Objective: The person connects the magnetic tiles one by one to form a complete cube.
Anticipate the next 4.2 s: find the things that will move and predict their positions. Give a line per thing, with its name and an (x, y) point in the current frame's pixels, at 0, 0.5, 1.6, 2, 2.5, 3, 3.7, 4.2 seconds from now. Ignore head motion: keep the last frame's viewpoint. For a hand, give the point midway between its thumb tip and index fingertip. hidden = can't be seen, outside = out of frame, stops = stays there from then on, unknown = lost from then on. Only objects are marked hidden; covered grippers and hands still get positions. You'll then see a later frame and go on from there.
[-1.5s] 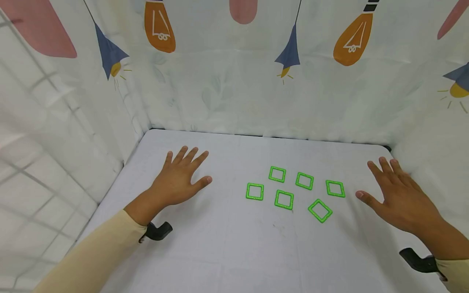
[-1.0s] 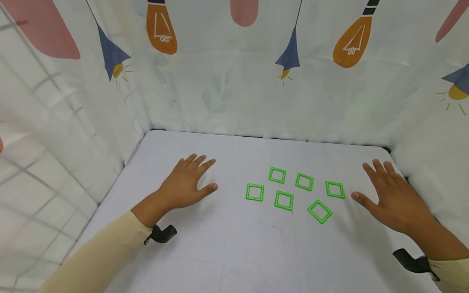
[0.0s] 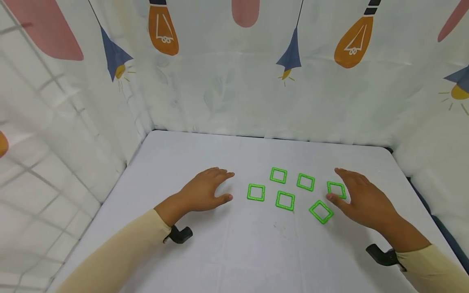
left hand: (225, 187) (231, 192) (237, 194) (239, 194) (241, 193) (243, 192) (242, 194) (242, 200)
right hand: (327, 185) (319, 186) (308, 190) (306, 192) unknown

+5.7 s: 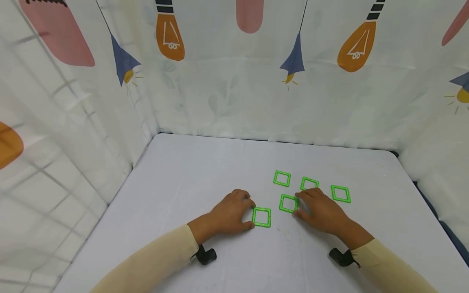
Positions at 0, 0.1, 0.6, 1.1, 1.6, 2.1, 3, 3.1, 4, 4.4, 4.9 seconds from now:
green square magnetic tile: (289, 203) (289, 203) (289, 204) (290, 203) (290, 204) (290, 206) (283, 203) (282, 202) (274, 203) (272, 203) (270, 204)
right hand: (290, 207) (290, 206) (290, 208) (291, 208) (292, 207) (294, 206) (286, 206) (285, 205) (277, 205) (275, 205) (272, 206)

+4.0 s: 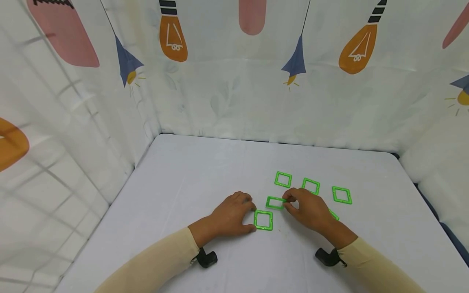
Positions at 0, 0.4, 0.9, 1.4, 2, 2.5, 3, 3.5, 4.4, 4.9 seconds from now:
green square magnetic tile: (276, 203) (274, 203) (271, 204) (269, 204) (266, 205) stops
left hand: (249, 222) (249, 221) (249, 221) (249, 222) (249, 221) (249, 221) (250, 211) stops
right hand: (278, 206) (276, 206) (273, 206) (271, 207) (268, 207) (268, 208) (268, 209) (267, 208) (267, 233) (269, 234)

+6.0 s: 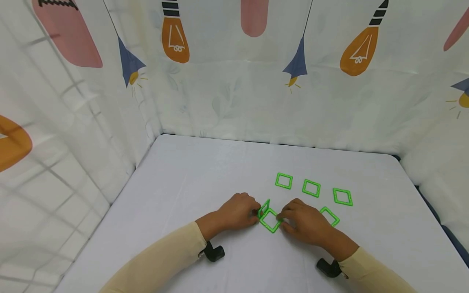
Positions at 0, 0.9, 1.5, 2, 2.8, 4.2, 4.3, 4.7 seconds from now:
right hand: (274, 225) (274, 221) (291, 214) (301, 214) (319, 217) (324, 224) stops

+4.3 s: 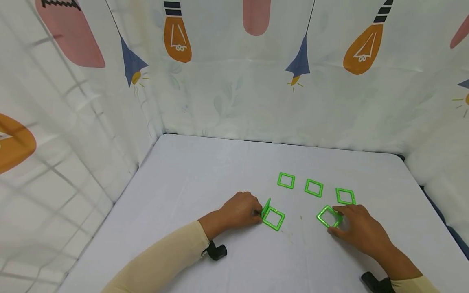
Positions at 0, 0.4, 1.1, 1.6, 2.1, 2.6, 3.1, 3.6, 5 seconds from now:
green square magnetic tile: (330, 217) (330, 217) (332, 214) (328, 210) (322, 205) (313, 202) (305, 202) (299, 201) (286, 202)
right hand: (327, 223) (327, 224) (332, 217) (332, 212) (325, 209) (316, 206) (308, 205) (301, 204) (287, 205)

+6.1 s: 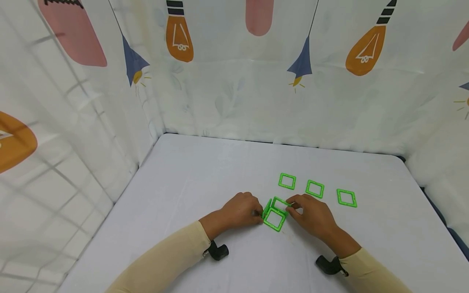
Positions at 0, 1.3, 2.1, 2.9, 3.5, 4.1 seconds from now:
green square magnetic tile: (281, 206) (280, 206) (280, 207) (278, 206) (276, 205) (271, 205)
left hand: (256, 223) (256, 222) (256, 223) (256, 228) (255, 224) (256, 213)

